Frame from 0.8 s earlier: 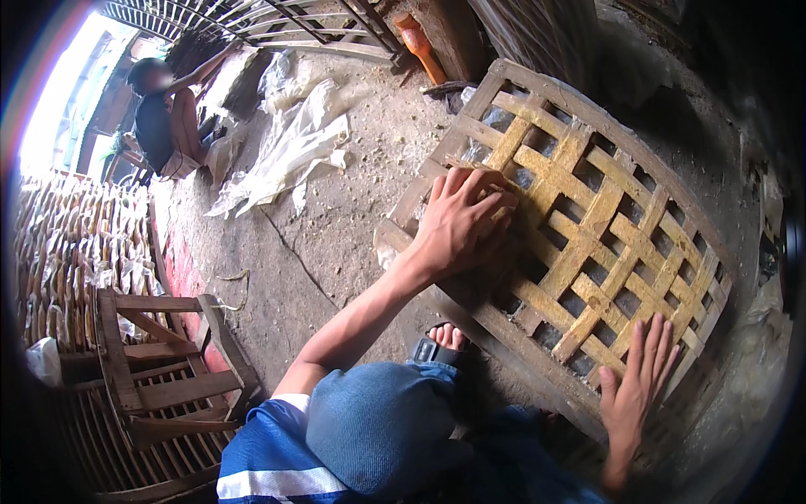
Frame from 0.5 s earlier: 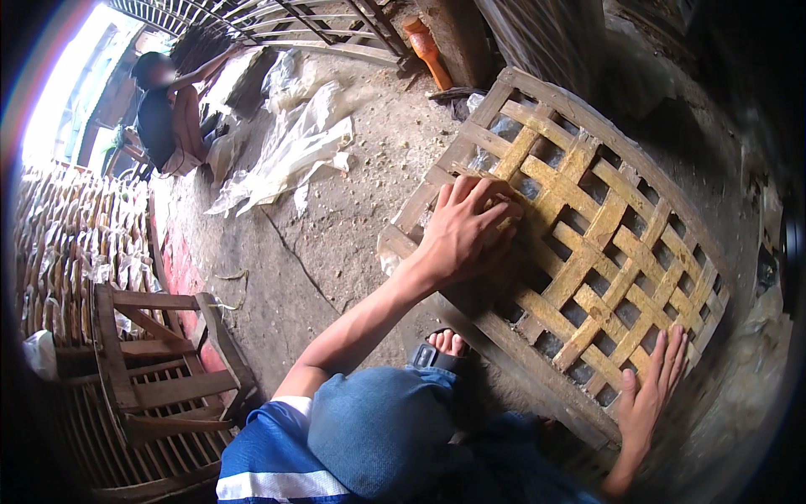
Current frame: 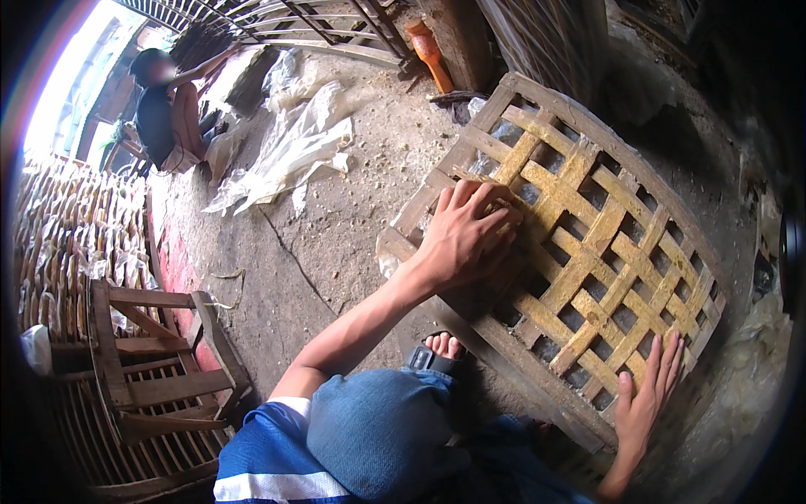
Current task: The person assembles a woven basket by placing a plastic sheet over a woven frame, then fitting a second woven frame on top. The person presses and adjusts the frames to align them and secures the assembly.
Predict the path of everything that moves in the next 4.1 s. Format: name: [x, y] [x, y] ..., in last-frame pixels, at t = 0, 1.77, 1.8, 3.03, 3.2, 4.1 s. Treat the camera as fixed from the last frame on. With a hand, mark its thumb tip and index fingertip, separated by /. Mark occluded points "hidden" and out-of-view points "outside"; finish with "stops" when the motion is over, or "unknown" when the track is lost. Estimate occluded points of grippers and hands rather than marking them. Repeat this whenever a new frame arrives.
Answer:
left hand: [507, 234]/[518, 219] [427, 200]/[430, 165] [422, 201]/[426, 171] [377, 200]/[373, 194] [325, 166]/[337, 168] [440, 270]/[423, 256]
right hand: [626, 371]/[663, 335] [601, 359]/[636, 317] stops

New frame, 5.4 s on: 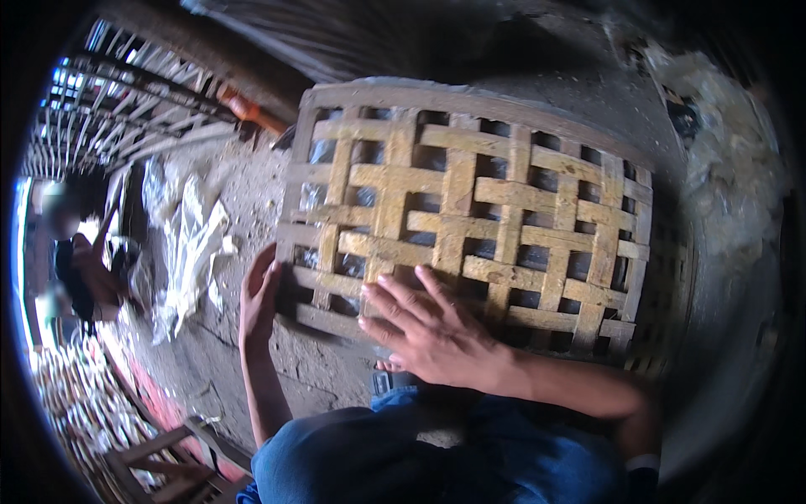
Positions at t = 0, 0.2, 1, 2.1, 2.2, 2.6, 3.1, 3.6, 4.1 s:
translucent plastic sheet: hidden hidden hidden [695, 205] [695, 205] [693, 193] [737, 188] [706, 72] [631, 40]
left hand: [278, 262]/[280, 246] [271, 265]/[272, 247] [263, 264]/[262, 249] [230, 262]/[232, 254] [228, 266]/[231, 259] [229, 268]/[230, 262] [249, 210]/[233, 167] [738, 152]/[708, 45] outside
right hand: [386, 361]/[364, 319] [384, 363]/[366, 320] [483, 356]/[469, 349] [664, 240]/[670, 227] [665, 238]/[667, 228] [672, 220]/[676, 210] unknown

